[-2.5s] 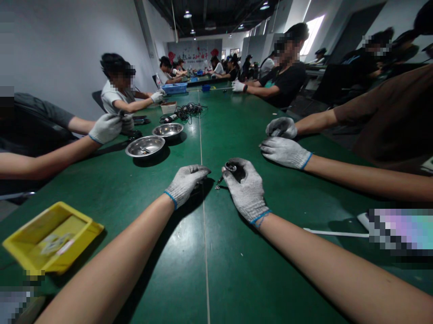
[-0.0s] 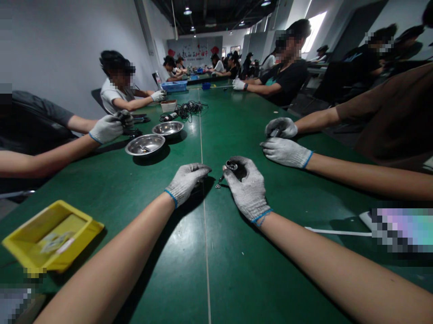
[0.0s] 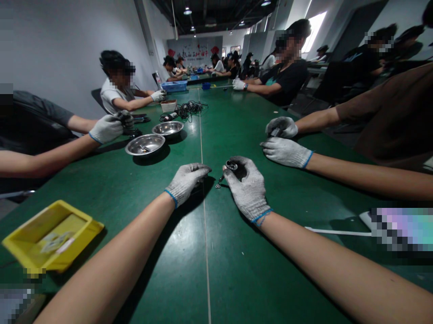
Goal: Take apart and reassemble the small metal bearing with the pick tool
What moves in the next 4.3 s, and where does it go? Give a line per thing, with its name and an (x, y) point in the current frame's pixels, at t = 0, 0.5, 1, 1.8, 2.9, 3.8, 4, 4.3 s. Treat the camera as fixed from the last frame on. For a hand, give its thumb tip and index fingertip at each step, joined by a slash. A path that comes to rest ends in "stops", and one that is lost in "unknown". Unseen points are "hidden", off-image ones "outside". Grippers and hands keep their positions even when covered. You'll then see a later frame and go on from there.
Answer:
left hand: (212, 172)/(210, 171) (213, 171)/(211, 171) (213, 171)/(210, 171) (213, 171)/(211, 171) (213, 171)/(211, 171) (215, 173)/(214, 173) (222, 184)/(222, 185) (224, 193)/(222, 197)

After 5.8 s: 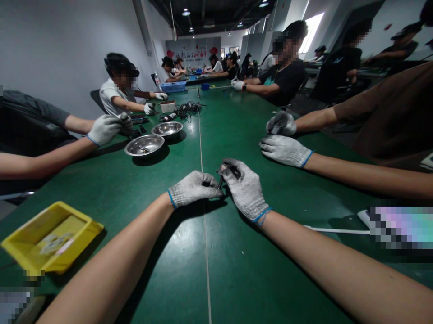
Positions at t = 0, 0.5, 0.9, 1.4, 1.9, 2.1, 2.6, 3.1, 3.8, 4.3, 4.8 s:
metal bearing head with shaft: (231, 169) (230, 171) (230, 170) (231, 170) (229, 171) (229, 172) (225, 175) (226, 175) (227, 174) (216, 179) (218, 177)
left hand: (224, 194)/(218, 196) (223, 194)/(214, 198) (223, 196)/(215, 198) (224, 197)/(217, 199) (224, 198)/(212, 199) (225, 198)/(217, 198) (225, 185)/(213, 197) (223, 183)/(208, 193) (218, 186)/(217, 190) (214, 182)/(212, 184) (218, 198)/(212, 197)
right hand: (221, 166)/(221, 163) (219, 167)/(220, 165) (221, 165)/(220, 165) (221, 165)/(221, 164) (220, 166)/(219, 165) (219, 167)/(219, 166) (217, 169)/(214, 169) (218, 169)/(214, 169) (218, 171)/(218, 166) (211, 185)/(212, 171) (213, 181)/(213, 173)

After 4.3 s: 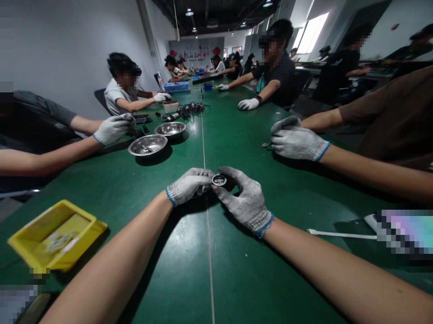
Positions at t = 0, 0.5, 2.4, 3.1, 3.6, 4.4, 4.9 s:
metal bearing head with shaft: (220, 180) (221, 178) (128, 187) stops
metal bearing head with shaft: hidden hidden (254, 167) (248, 166) (245, 172) (229, 176) (221, 186)
left hand: (217, 183)/(215, 185) (222, 199)/(215, 198) (142, 181)/(124, 177) (214, 185)/(210, 184) (217, 187)/(214, 186) stops
right hand: (215, 186)/(215, 171) (216, 182)/(216, 173) (238, 180)/(241, 165) (248, 175)/(260, 169) (249, 175)/(245, 170) (222, 186)/(221, 174) (221, 193)/(215, 180)

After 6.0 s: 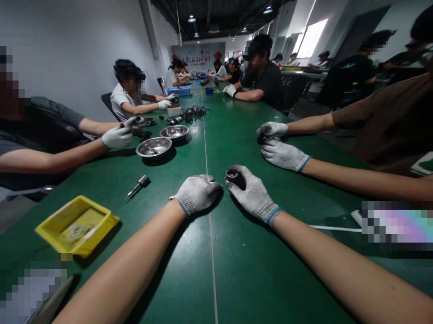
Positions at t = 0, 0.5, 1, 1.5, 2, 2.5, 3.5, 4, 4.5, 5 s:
metal bearing head with shaft: (233, 175) (233, 174) (227, 182) (227, 182) (225, 186) (230, 185) (230, 183) (230, 187) (230, 185) (226, 184)
left hand: (218, 191)/(218, 191) (218, 193)/(216, 194) (214, 180)/(215, 179) (222, 179)/(225, 180) (220, 173)/(220, 175) (226, 184)/(225, 185) (225, 182)/(223, 184) (223, 185)/(223, 187) (223, 183)/(223, 186) (227, 183)/(216, 188)
right hand: (227, 182)/(227, 171) (227, 182)/(227, 170) (225, 189)/(223, 175) (226, 192)/(223, 179) (227, 194)/(223, 181) (227, 191)/(223, 180) (227, 189)/(222, 178) (224, 191)/(220, 181) (227, 190)/(222, 180) (229, 193)/(221, 180)

